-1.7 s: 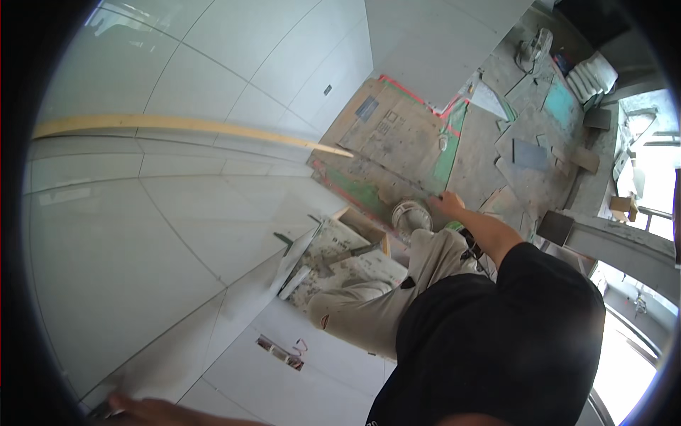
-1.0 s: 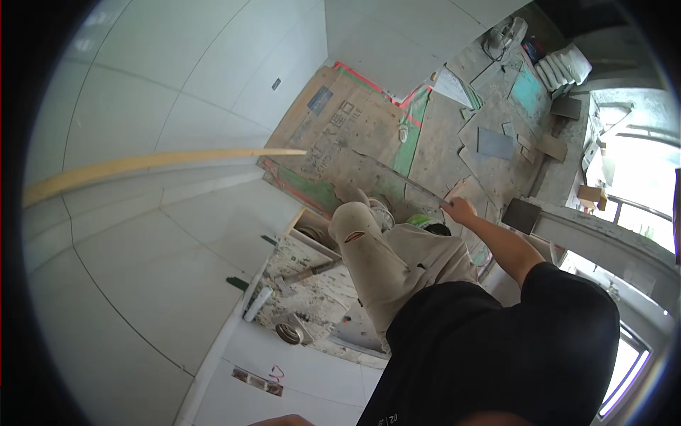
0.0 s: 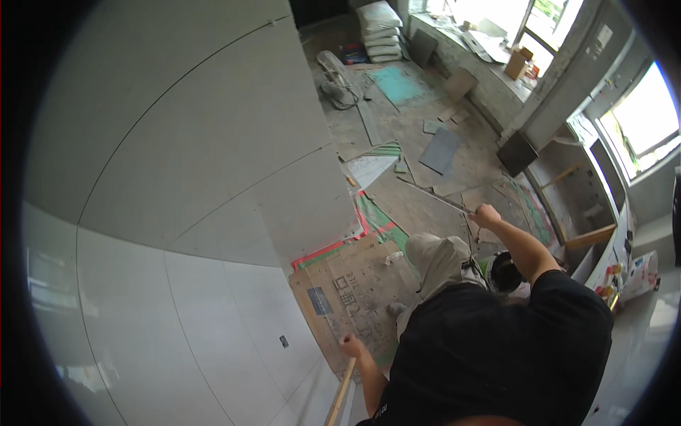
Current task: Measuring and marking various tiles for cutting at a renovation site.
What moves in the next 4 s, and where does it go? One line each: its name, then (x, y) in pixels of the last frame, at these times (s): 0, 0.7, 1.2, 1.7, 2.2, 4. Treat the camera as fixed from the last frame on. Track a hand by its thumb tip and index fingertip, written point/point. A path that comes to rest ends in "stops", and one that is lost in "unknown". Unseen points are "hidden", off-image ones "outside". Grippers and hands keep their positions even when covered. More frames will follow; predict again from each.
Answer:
long metal measuring strip: (447, 201) (363, 134) (345, 100) (311, 72) (254, 73) (123, 167)
left hand: (347, 332)/(346, 333) (342, 197)/(326, 204) (351, 170)/(344, 176) (261, 90)/(260, 94) (284, 116)/(287, 119) (129, 195)/(132, 195)
right hand: (469, 217)/(478, 219) (390, 144)/(395, 148) (368, 103)/(375, 106) (332, 71)/(337, 74) (270, 63)/(275, 63) (126, 154)/(129, 152)

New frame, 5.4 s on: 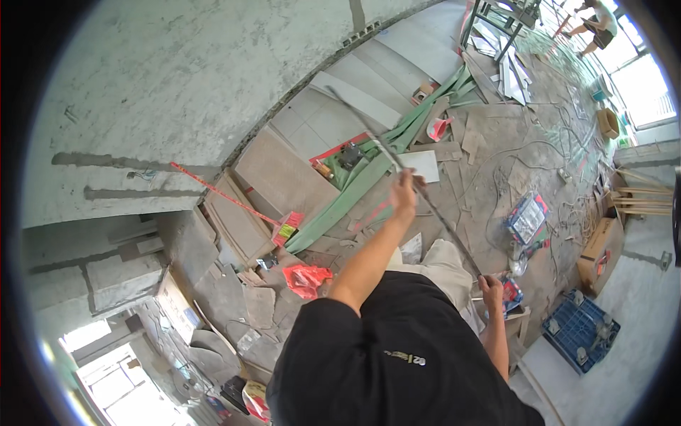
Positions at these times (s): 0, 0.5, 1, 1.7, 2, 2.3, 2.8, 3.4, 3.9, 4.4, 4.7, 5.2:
long metal measuring strip: (410, 178) (275, 291) (359, 232) (426, 183) (430, 187) (421, 189) (390, 186) (358, 184) (392, 226) (388, 252) (349, 248) (339, 285)
left hand: (406, 174)/(415, 175) (262, 295)/(256, 278) (323, 278)/(316, 291) (430, 207)/(428, 214) (439, 212)/(435, 217) (430, 210)/(426, 215) (397, 217)/(392, 223) (380, 184)/(376, 184) (399, 238)/(399, 242) (391, 265)/(389, 266) (360, 266)/(360, 268) (358, 289)/(364, 293)
right hand: (478, 278)/(478, 280) (506, 192)/(504, 197) (488, 234)/(488, 237) (507, 229)/(502, 232) (501, 245)/(496, 251) (499, 231)/(495, 236) (487, 200)/(484, 202) (486, 250)/(484, 253) (488, 238)/(485, 242) (487, 203)/(488, 207) (414, 179)/(419, 184) (363, 194)/(369, 196)

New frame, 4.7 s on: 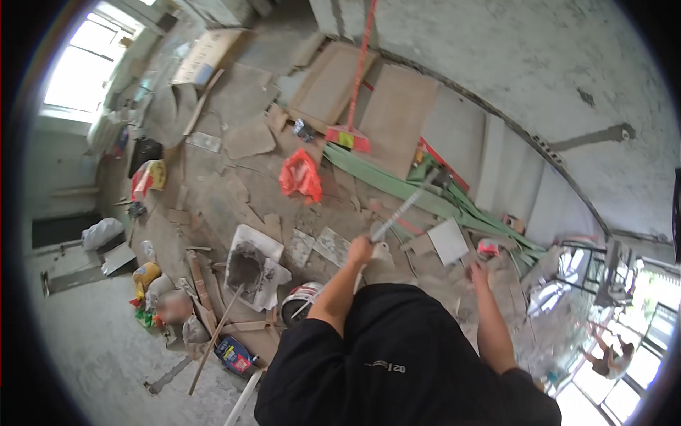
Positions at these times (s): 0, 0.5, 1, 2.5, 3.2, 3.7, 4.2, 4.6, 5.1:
long metal measuring strip: (388, 224) (341, 225) (380, 173) (318, 157) (305, 165) (354, 150) (346, 163) (355, 163) (352, 163)
large white tile with patterned tan back: (396, 117) (396, 117) (396, 117) (396, 117) (396, 117) (391, 142) (391, 152) stops
red broom: (359, 72) (359, 72) (359, 72) (386, 137) (326, 125) (329, 119) stops
left hand: (376, 242)/(371, 242) (348, 247)/(345, 254) (382, 186)/(378, 195) (343, 163)/(341, 162) (300, 165)/(299, 163) (352, 155)/(351, 155) (351, 164)/(349, 166) stops
right hand: (471, 259)/(468, 265) (444, 218)/(442, 224) (448, 187)/(447, 194) (413, 152)/(411, 153) (396, 144)/(399, 144) (404, 183)/(413, 187) (410, 185)/(414, 190) stops

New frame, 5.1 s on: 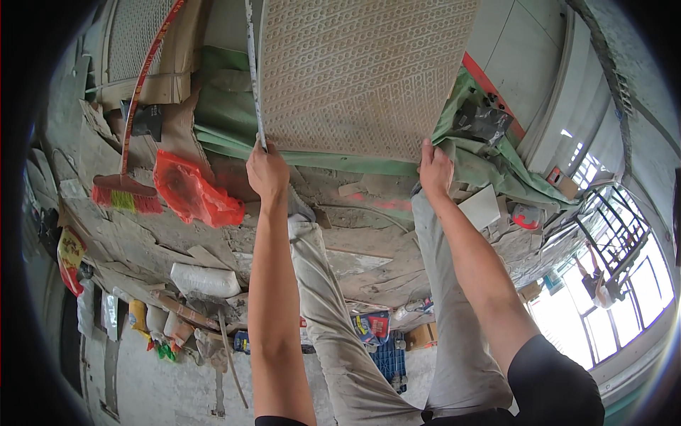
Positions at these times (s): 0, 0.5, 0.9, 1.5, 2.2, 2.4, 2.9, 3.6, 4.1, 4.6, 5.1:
long metal measuring strip: (262, 133) (261, 136) (243, 137) (198, 163) (279, 417) outside outside hidden hidden hidden hidden
large white tile with patterned tan back: (360, 64) (367, 58) (371, 33) (392, 4) outside outside outside (93, 399) hidden hidden hidden
left hand: (268, 140)/(262, 136) (269, 140)/(267, 141) (253, 140)/(251, 147) (231, 183)/(247, 191) outside outside outside unknown
right hand: (425, 140)/(426, 158) (430, 142)/(429, 159) (430, 149)/(429, 165) (499, 56)/(482, 60) (526, 272)/(531, 264) (494, 308)/(503, 297) outside/(335, 397) (96, 354)/(112, 350) (62, 335)/(80, 337) (55, 302)/(73, 303) unknown

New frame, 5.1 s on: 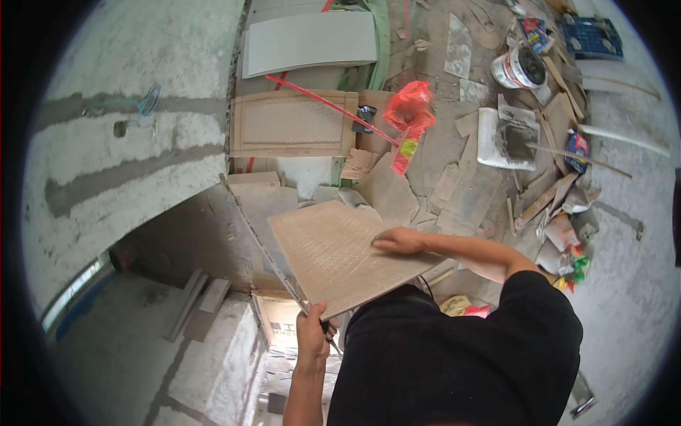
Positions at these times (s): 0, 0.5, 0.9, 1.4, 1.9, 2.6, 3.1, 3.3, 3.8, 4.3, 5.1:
long metal measuring strip: (289, 290) (221, 250) (175, 213) (216, 254) (211, 265) (215, 126) (279, 91) (313, 89) (374, 115) (379, 120) (369, 118)
large white tile with patterned tan back: (343, 252) (258, 229) (211, 198) (203, 165) (207, 121) (239, 116) (255, 129) (273, 134) (313, 121) (320, 122) (313, 129)
red broom: (340, 110) (340, 110) (340, 110) (340, 110) (340, 110) (340, 110) (340, 110) (340, 110) (376, 128) (424, 169) (424, 169)
left hand: (322, 301)/(328, 306) (233, 256)/(238, 264) (179, 218)/(191, 227) (220, 266)/(227, 273) (219, 276)/(226, 280) (216, 143)/(219, 148) (272, 117)/(267, 102) (306, 123)/(300, 105) (357, 124)/(352, 105) (364, 127)/(360, 109) (366, 125)/(363, 109)
right hand: (377, 248)/(376, 243) (313, 261)/(305, 250) (246, 214)/(256, 215) (229, 163)/(242, 170) (215, 123)/(226, 128) (234, 130)/(244, 135) (329, 146)/(336, 144) (375, 143)/(385, 137) (403, 151)/(405, 149) (425, 188)/(427, 188) (378, 159)/(382, 158)

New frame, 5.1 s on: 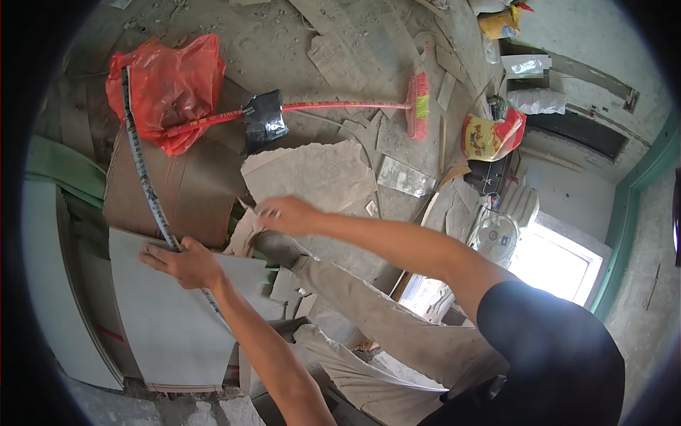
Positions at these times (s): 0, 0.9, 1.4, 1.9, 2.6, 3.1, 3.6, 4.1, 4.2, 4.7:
long metal measuring strip: (165, 229) (218, 315) (260, 331) (283, 358) (281, 378) (275, 411) (305, 362) (305, 340) (304, 340) (309, 345)
large white tile with patterned tan back: (186, 314) (170, 309) (177, 317) stops
left hand: (181, 241)/(146, 245) (227, 328)/(208, 327) (269, 338)/(261, 334) (301, 366)/(297, 365) (301, 384)/(306, 378) (277, 404)/(284, 400) (321, 367)/(330, 361) (324, 351)/(335, 349) (324, 351)/(334, 349) (326, 356)/(337, 355)
right hand: (260, 222)/(258, 206) (218, 236)/(221, 219) (224, 239)/(218, 214) (295, 297)/(297, 286) (363, 205)/(369, 199) (172, 274)/(192, 264) (67, 219)/(67, 199) (59, 178)/(62, 160) (59, 178)/(61, 160) (68, 166)/(77, 145)

